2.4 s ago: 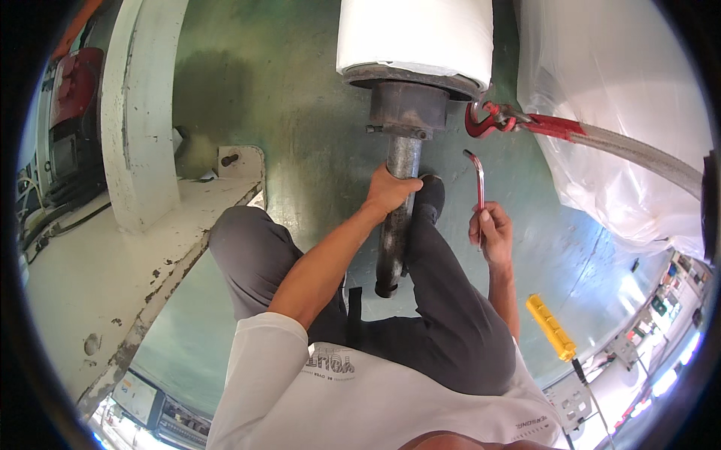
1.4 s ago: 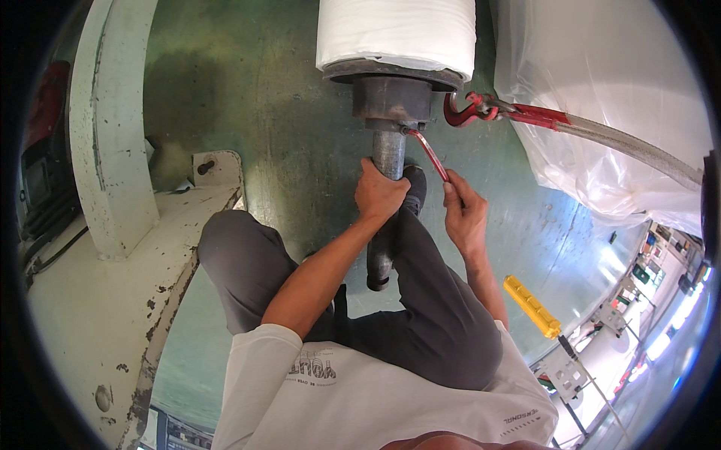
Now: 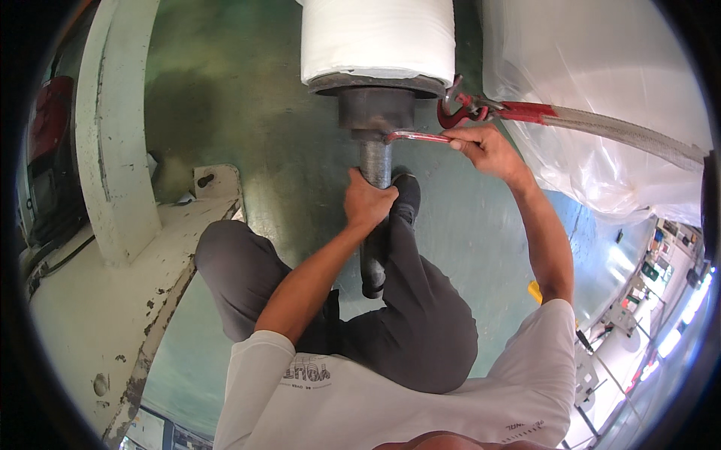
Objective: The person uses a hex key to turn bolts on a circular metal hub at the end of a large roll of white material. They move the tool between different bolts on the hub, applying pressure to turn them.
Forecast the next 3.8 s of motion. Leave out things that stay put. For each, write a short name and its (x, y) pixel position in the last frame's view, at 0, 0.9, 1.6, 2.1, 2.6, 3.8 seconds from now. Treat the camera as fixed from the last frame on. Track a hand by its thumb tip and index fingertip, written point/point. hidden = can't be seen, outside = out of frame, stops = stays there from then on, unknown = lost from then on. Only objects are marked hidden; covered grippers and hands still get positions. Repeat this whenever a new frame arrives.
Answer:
red hex key: (430, 137) (425, 153) (421, 155) (416, 159) (377, 165) (367, 84)
left hand: (389, 189)/(362, 176) (390, 189)/(361, 176) (389, 188)/(362, 175) (402, 187)/(376, 151) (431, 170)/(433, 154) (423, 34)/(396, 8)
right hand: (452, 146)/(445, 136) (448, 165)/(440, 154) (444, 169)/(436, 156) (435, 172)/(427, 158) (499, 191)/(472, 167) outside

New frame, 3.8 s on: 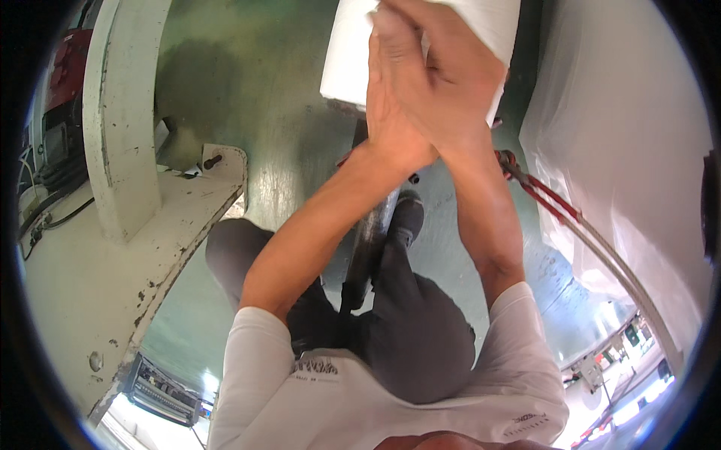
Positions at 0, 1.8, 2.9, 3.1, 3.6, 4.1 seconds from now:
red hex key: (377, 137) (387, 222) (438, 174) (458, 198) (376, 213) (361, 212)
left hand: (467, 79)/(443, 36) (386, 203)/(389, 219) (404, 159)/(423, 169) (428, 187)/(446, 192) (386, 206)/(382, 210) (371, 197)/(370, 206)
right hand: (391, 12)/outside (391, 256)/(391, 256) (480, 188)/(489, 186) (485, 211)/(496, 209) (370, 252)/(369, 251) (346, 255)/(345, 252)

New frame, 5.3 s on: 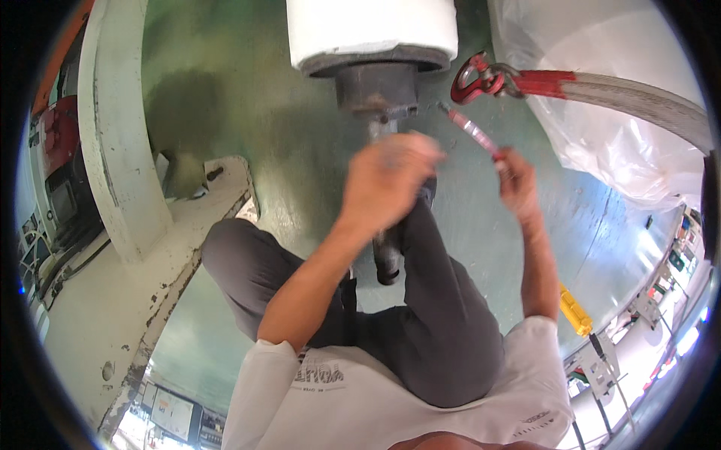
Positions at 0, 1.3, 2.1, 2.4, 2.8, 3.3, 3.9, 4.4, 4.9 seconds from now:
red hex key: (475, 133) (435, 156) (437, 163) (440, 161) (413, 129) (411, 116) (408, 101) (435, 78) (352, 66)
left hand: (401, 136)/(409, 134) (322, 61)/(328, 72) (399, 167)/(375, 153) (396, 168)/(375, 155) (399, 169)/(373, 156) (399, 168)/(371, 157) (398, 158)/(356, 138) (429, 89)/(418, 87) (363, 82)/(312, 50)
right hand: (490, 161)/(491, 156) (413, 51)/(403, 63) (442, 184)/(448, 175) (445, 181)/(445, 177) (445, 144)/(439, 132) (457, 115)/(445, 106) (460, 83)/(435, 79) (467, 26)/(462, 35) outside

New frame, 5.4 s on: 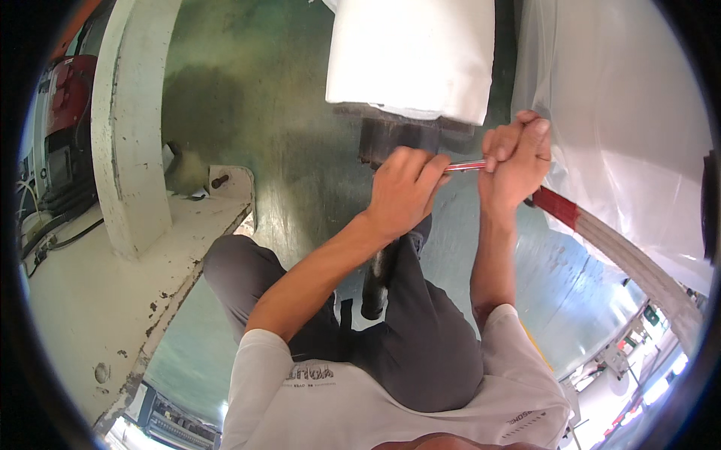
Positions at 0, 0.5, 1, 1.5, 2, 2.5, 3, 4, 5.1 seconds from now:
red hex key: (453, 168) (466, 161) (422, 205) (412, 216) (420, 210) (431, 216) (398, 209) (391, 133) (350, 191)
left hand: (441, 174)/(444, 157) (467, 174)/(468, 167) (437, 230)/(439, 220) (402, 188)/(407, 205) (407, 180)/(414, 199) (415, 186)/(395, 199) (451, 258)/(464, 236) (465, 94)/(446, 62) (341, 167)/(356, 175)
right hand: (541, 119)/(514, 112) (516, 134)/(512, 142) (441, 241)/(440, 244) (423, 243)/(423, 248) (436, 234)/(434, 246) (511, 236)/(490, 223) (480, 294)/(489, 266) (456, 17)/(450, 15) (398, 225)/(393, 219)

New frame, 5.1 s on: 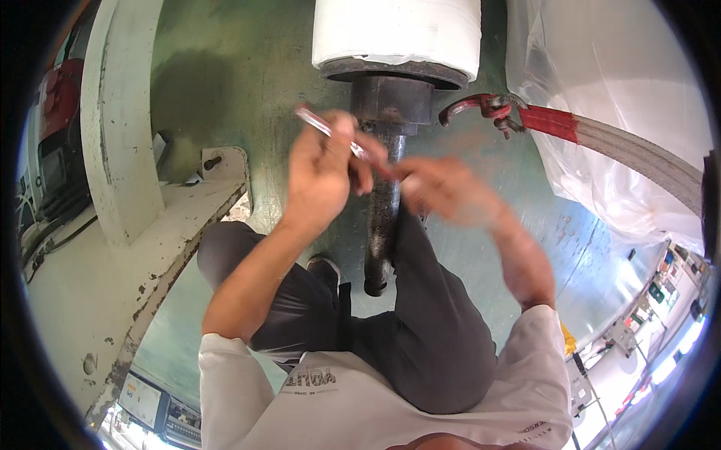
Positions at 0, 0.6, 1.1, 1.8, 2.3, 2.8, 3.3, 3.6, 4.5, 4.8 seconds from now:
red hex key: (347, 143) (357, 191) (414, 151) (364, 180) (358, 188) (404, 157) (425, 131) (404, 106) (366, 183) (354, 188)
left hand: (336, 114)/(353, 126) (356, 128)/(352, 143) (376, 121)/(390, 139) (357, 131)/(351, 152) (365, 128)/(352, 147) (385, 119)/(384, 146) (389, 112)/(400, 131) (368, 110)/(381, 127) (371, 133)/(359, 148) (374, 127)/(358, 141)
right hand: (402, 178)/(396, 176) (354, 214)/(358, 216) (445, 164)/(446, 160) (368, 214)/(374, 209) (350, 215)/(354, 213) (424, 188)/(429, 193) (459, 140)/(481, 144) (427, 90)/(466, 93) (366, 210)/(368, 212) (347, 203)/(343, 206)

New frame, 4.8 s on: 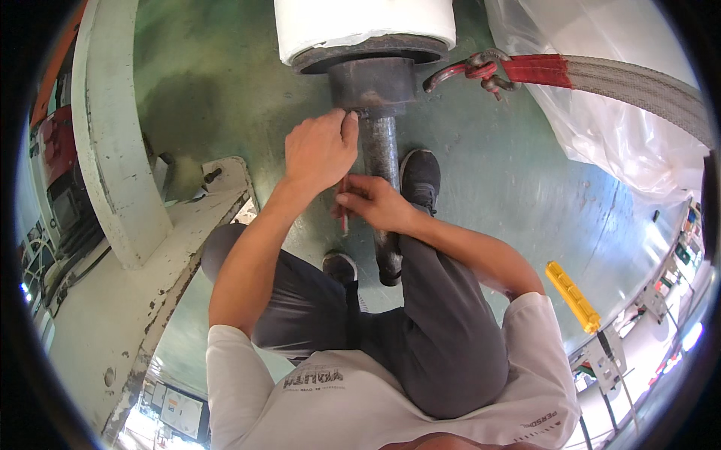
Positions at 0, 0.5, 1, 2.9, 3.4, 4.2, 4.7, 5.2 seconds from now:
red hex key: (344, 182) (338, 187) (414, 170) (434, 158) (456, 161) (485, 166) stops
dark metal hub collar: (373, 85) (373, 85) (373, 85) (373, 85) (369, 90) (386, 183) (387, 235) (391, 244)
left hand: (351, 117)/(339, 134) (356, 110)/(341, 127) (408, 107)/(387, 132) (315, 83)/(322, 92) (319, 63)/(322, 69) (350, 149)/(366, 153) (357, 194)/(368, 199) (366, 208)/(364, 207)
right hand: (341, 199)/(338, 201) (335, 195)/(324, 206) (402, 181)/(410, 203) (459, 183)/(461, 177) (409, 45)/(405, 62) (414, 147)/(407, 148) (404, 191)/(393, 191) (406, 204)/(400, 208)

